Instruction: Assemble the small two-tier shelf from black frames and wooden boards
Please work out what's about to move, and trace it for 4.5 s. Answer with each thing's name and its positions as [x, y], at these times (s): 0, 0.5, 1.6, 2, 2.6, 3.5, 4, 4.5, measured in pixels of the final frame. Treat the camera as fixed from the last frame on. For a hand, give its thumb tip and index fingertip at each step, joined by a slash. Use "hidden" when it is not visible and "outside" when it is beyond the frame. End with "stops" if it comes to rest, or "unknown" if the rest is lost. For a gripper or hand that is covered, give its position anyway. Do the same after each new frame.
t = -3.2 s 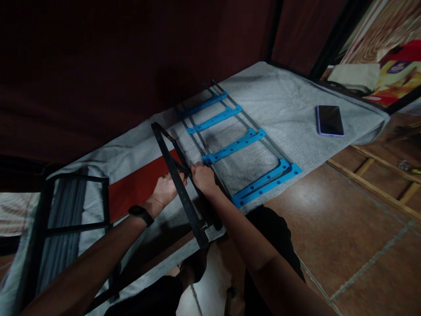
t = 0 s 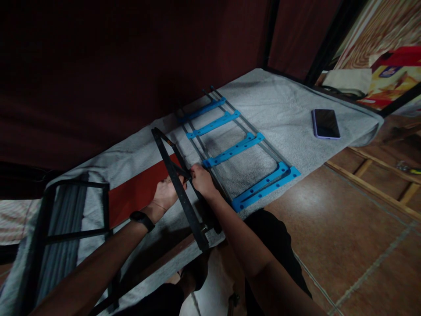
left hand: [185, 185]/[184, 180] [184, 184]/[183, 182] [184, 185]/[183, 180] [184, 184]/[184, 182] [79, 224]/[90, 208] [61, 291]/[75, 280] [65, 282]/[77, 272] [79, 256]/[80, 252]
right hand: [194, 173]/[190, 173] [196, 176]/[191, 174] [195, 174]/[192, 173] [194, 175]/[189, 173] [193, 173]/[191, 168] outside/[100, 299] [94, 248]/[100, 245] [96, 236]/[95, 240]

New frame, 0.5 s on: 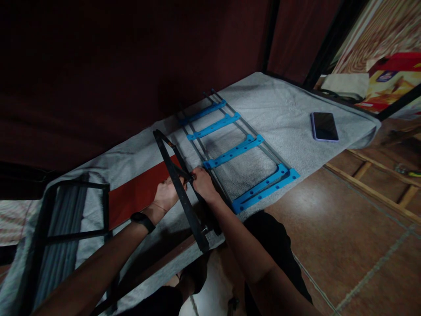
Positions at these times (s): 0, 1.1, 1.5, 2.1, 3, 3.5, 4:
left hand: [184, 186]/[184, 183] [185, 186]/[184, 182] [184, 186]/[184, 183] [81, 225]/[92, 208] [60, 293]/[74, 281] [64, 283]/[76, 274] [78, 257]/[80, 253]
right hand: [196, 177]/[192, 175] [195, 175]/[193, 174] [195, 177]/[189, 175] [194, 174]/[192, 169] outside/[102, 299] [94, 248]/[101, 245] [96, 237]/[95, 241]

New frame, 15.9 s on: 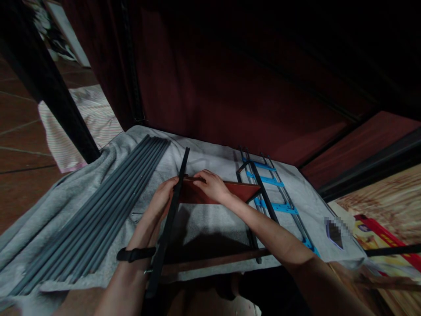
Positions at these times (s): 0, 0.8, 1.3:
right hand: [195, 183]/[193, 180] [258, 184]/[259, 172] [265, 192]/[262, 189]

